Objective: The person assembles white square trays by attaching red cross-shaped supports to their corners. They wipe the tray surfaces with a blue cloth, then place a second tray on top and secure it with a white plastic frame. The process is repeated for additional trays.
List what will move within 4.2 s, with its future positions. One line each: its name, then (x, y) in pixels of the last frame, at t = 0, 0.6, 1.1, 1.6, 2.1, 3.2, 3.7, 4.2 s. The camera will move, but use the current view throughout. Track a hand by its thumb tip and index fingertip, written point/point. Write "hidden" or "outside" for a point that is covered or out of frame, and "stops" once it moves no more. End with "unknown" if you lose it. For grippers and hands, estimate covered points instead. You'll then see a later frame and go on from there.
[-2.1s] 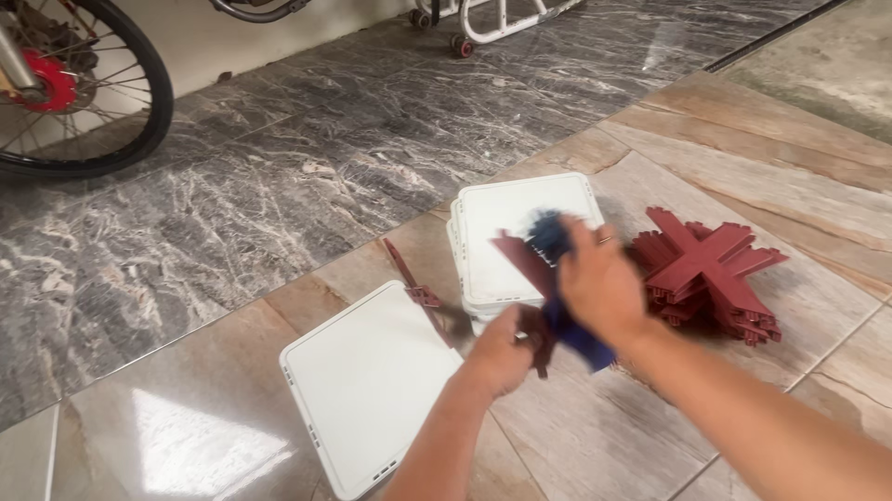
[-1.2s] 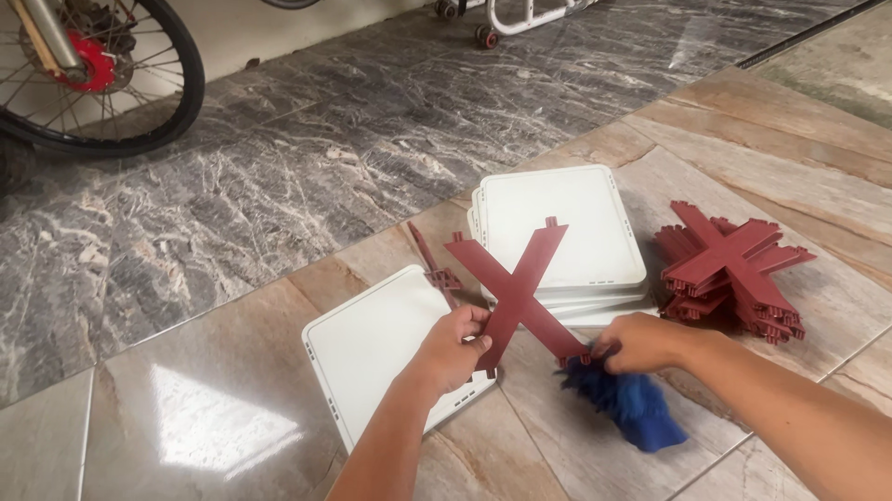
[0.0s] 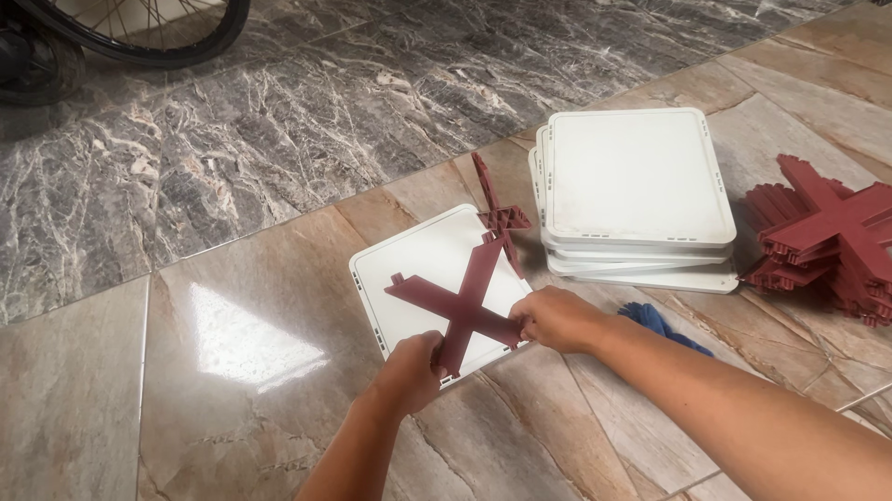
white square tray: (435, 289) (435, 289) (435, 289) (435, 289) (435, 289) (435, 289) (437, 286) (395, 308)
red cross-shaped support: (502, 218) (502, 218) (502, 218) (502, 218) (502, 218) (502, 218) (498, 219) (406, 210)
red cross-shaped support: (466, 310) (472, 327) (474, 331) (475, 336) (471, 335) (471, 352) (470, 349) (461, 323)
left hand: (439, 367)/(439, 362) (444, 371)/(445, 368) (438, 372)/(446, 376) (442, 373)/(446, 378) (441, 376)/(445, 378) (439, 378)/(442, 381) (437, 383)/(440, 380) (454, 366)/(453, 370)
right hand: (528, 331)/(518, 333) (527, 337)/(518, 337) (528, 332)/(519, 337) (526, 333)/(522, 339) (525, 341)/(518, 340) (522, 338)/(509, 339) (521, 345)/(504, 343) (515, 329)/(500, 291)

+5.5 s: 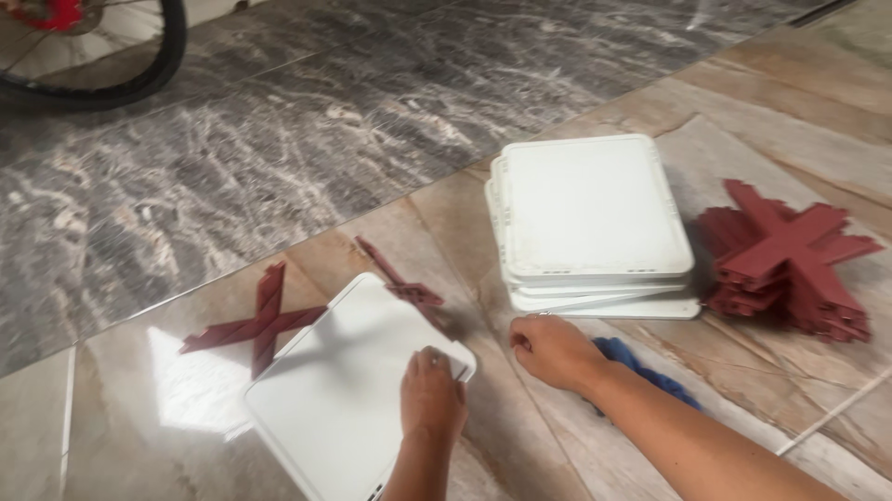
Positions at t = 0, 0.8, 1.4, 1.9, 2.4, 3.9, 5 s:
white square tray: (358, 390) (373, 357) stops
red cross-shaped support: (265, 326) (289, 322) stops
red cross-shaped support: (406, 289) (428, 285) stops
red cross-shaped support: (789, 239) (789, 239) (758, 231) (764, 236) (754, 212) (572, 224) (528, 269)
left hand: (460, 384)/(445, 362) (600, 314)/(591, 309) (670, 320)/(676, 308) (665, 316)/(666, 309) (657, 298)/(645, 282) (537, 280)/(521, 266) (492, 331)/(490, 327)
right hand: (521, 349)/(520, 346) (642, 272)/(638, 276) (769, 281)/(788, 262) (765, 292)/(792, 277) (741, 266)/(770, 259) (606, 283)/(607, 250) (567, 327)/(574, 307)

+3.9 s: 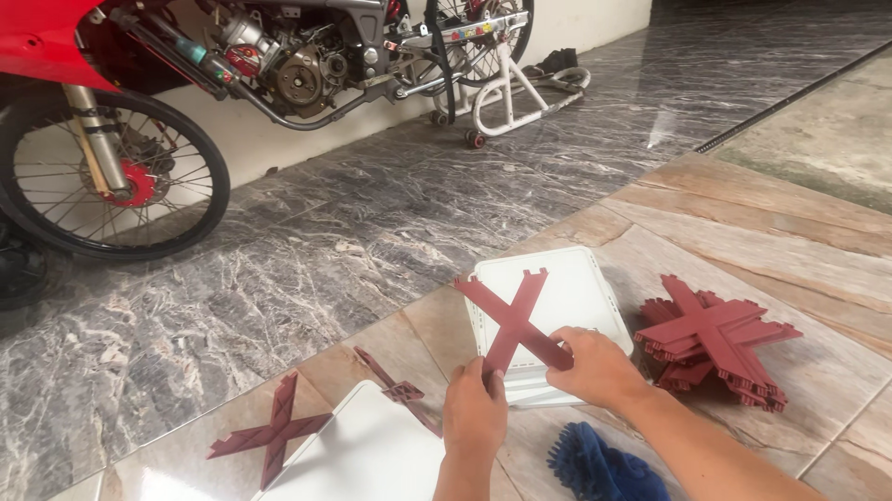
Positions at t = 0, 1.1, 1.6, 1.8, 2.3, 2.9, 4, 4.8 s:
red cross-shaped support: (277, 433) (277, 433) (277, 433) (277, 433) (274, 422) (280, 398) stops
red cross-shaped support: (397, 391) (397, 391) (397, 391) (397, 391) (380, 369) (394, 351) (401, 349) (401, 349)
red cross-shaped support: (514, 324) (485, 366) (471, 394) (464, 398) (445, 406) (442, 404) (451, 435) (467, 486)
left hand: (495, 374)/(483, 362) (464, 426)/(463, 422) (450, 459)/(460, 456) outside/(424, 482) outside/(414, 495) (404, 493)/(415, 445) (421, 461)/(428, 462) (425, 453)/(427, 465)
right hand: (555, 373)/(555, 342) (530, 417)/(535, 397) (521, 416)/(518, 422) (515, 420)/(511, 425) (498, 428)/(492, 430) (493, 431)/(487, 435) (502, 437)/(496, 434) (508, 436)/(493, 427)

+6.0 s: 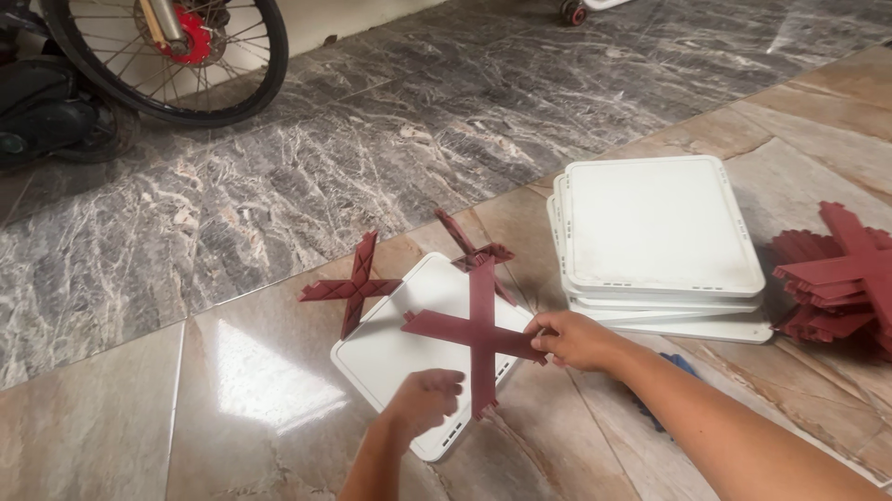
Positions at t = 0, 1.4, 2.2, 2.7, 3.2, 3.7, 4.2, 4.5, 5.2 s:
white square tray: (425, 351) (425, 351) (425, 351) (425, 351) (425, 351) (425, 351) (428, 343) (425, 331) (429, 314)
red cross-shaped support: (471, 255) (471, 255) (471, 255) (471, 255) (471, 255) (471, 255) (472, 264) (471, 248) (455, 219)
red cross-shaped support: (481, 334) (456, 380) (458, 378) (461, 380) (461, 387) (463, 393) (466, 398) (471, 377) (514, 329)
left hand: (453, 402)/(463, 380) (448, 435)/(437, 441) (446, 430)/(439, 437) (446, 430)/(442, 437) (446, 439)/(442, 442) (445, 440)/(444, 438) (442, 452)/(444, 442) (453, 429)/(452, 425) (507, 389)/(498, 395)
right hand: (536, 342)/(528, 341) (504, 365)/(493, 368) (514, 358)/(501, 351) (505, 364)/(501, 364) (512, 368)/(507, 371) (511, 359)/(509, 369) (507, 363)/(496, 371) (505, 374)/(483, 354) (508, 317)/(489, 313)

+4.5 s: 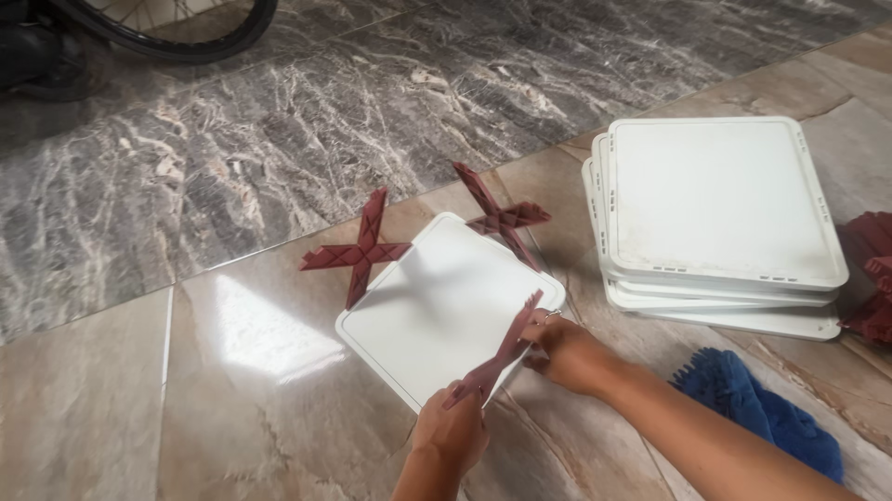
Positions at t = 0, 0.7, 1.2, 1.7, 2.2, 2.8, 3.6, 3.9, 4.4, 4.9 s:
white square tray: (446, 312) (449, 293) (445, 291) (448, 294) (455, 305) (509, 361) (478, 352) stops
red cross-shaped support: (364, 253) (363, 256) (356, 262) (366, 262) (367, 273) (402, 410) (399, 395) (394, 388) stops
red cross-shaped support: (500, 218) (480, 184) (469, 180) (472, 189) (475, 193) (444, 272) (439, 244) stops
red cross-shaped support: (496, 363) (534, 298) (534, 291) (535, 293) (539, 299) (605, 325) (582, 308) stops
left hand: (474, 417)/(472, 412) (528, 370)/(517, 376) (534, 367)/(524, 367) (536, 357)/(518, 352) (544, 365)/(528, 368) (515, 385)/(496, 348) (476, 373)/(466, 330) (482, 370)/(469, 333) (482, 377)/(467, 326) (487, 375)/(481, 338)
right hand: (533, 360)/(509, 337) (542, 299)/(517, 293) (522, 284)/(520, 299) (525, 286)/(519, 305) (526, 296)/(519, 313) (586, 329)/(609, 333) (486, 284)/(484, 276) (482, 267)/(482, 263) (472, 273)/(468, 269) (438, 279)/(444, 280)

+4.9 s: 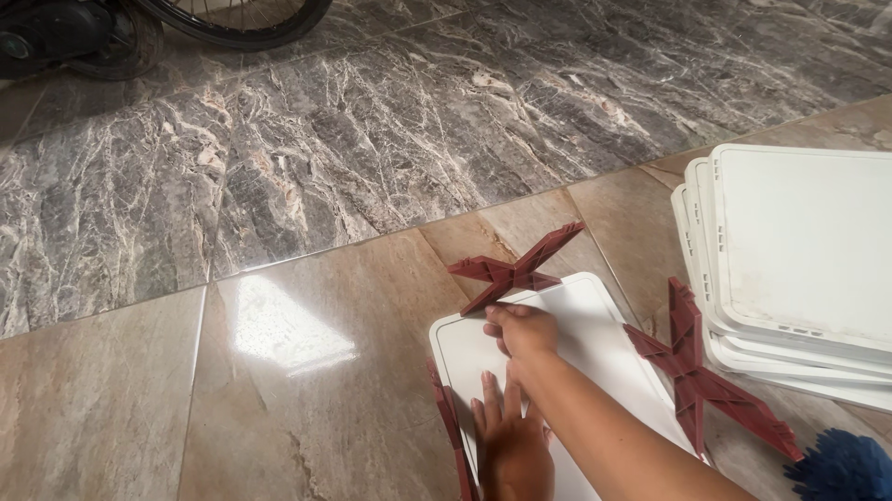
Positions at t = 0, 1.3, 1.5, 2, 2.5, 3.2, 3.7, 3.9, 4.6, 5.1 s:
red cross-shaped support: (690, 374) (690, 374) (690, 374) (690, 374) (690, 374) (662, 368) (648, 366) stops
left hand: (542, 431)/(536, 386) (546, 424)/(531, 369) (553, 429)/(531, 372) (621, 454)/(601, 436) (664, 454)/(648, 443) (659, 397)/(658, 373) (667, 395)/(656, 387) (689, 410)/(670, 408) outside/(779, 473) (763, 476)/(756, 457)
right hand: (490, 311)/(495, 313) (542, 347)/(542, 351) (575, 370)/(575, 374) (679, 485)/(689, 490) (872, 468)/(887, 463) (782, 420)/(760, 404) (780, 437)/(798, 436) (799, 429)/(800, 430) (846, 435)/(851, 421) (885, 407)/(881, 407)

